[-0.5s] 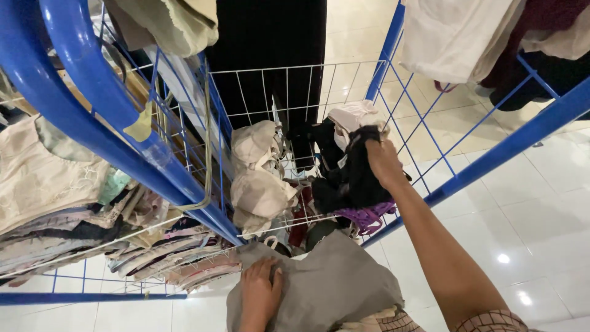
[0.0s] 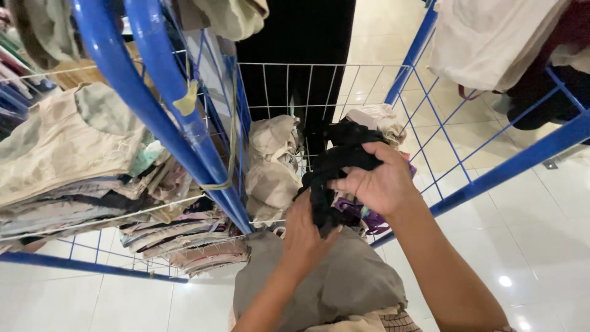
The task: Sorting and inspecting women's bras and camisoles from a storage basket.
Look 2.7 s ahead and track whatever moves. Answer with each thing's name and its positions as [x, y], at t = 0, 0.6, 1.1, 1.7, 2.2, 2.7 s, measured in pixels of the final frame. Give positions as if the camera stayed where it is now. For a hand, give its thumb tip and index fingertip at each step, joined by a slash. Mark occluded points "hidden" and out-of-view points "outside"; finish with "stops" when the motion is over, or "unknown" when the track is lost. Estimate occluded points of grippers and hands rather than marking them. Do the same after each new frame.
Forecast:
black bra: [334, 171] [298, 211] [296, 210] [318, 180] [342, 178] [325, 177]
left hand: [334, 225]/[318, 187] [263, 187]/[283, 182] [262, 187]/[288, 183] [337, 230]/[321, 206] [328, 229]/[307, 210] [288, 208]/[288, 186]
right hand: [368, 145]/[346, 140] [341, 189]/[336, 169] [322, 212]/[317, 195] [337, 174]/[330, 166] [359, 166]/[360, 146] [343, 201]/[346, 193]

